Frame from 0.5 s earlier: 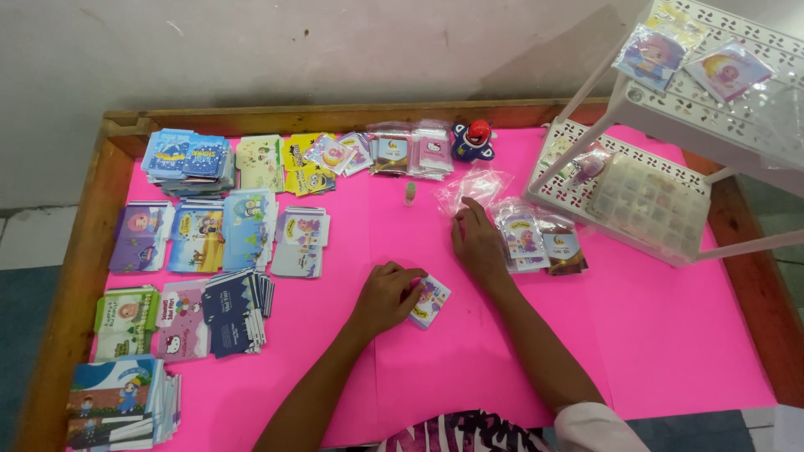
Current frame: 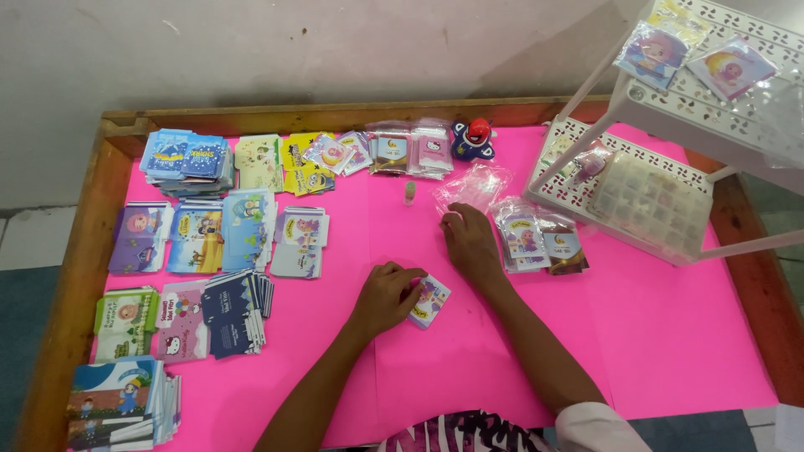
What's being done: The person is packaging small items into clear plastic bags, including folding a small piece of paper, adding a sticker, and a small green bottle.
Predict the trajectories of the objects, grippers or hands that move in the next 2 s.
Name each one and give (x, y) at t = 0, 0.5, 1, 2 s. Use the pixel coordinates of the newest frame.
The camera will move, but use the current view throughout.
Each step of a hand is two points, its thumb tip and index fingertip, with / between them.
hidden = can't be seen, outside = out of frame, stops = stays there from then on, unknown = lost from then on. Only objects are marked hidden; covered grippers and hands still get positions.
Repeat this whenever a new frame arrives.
small clear plastic bag: (455, 211) (427, 248) (392, 260) (382, 253)
left hand: (418, 288)/(425, 273) (422, 280)/(416, 279) (396, 262)/(402, 255) (383, 251)/(387, 246)
right hand: (440, 222)/(446, 220) (425, 261)/(423, 257) (418, 290)/(412, 288) (428, 291)/(428, 284)

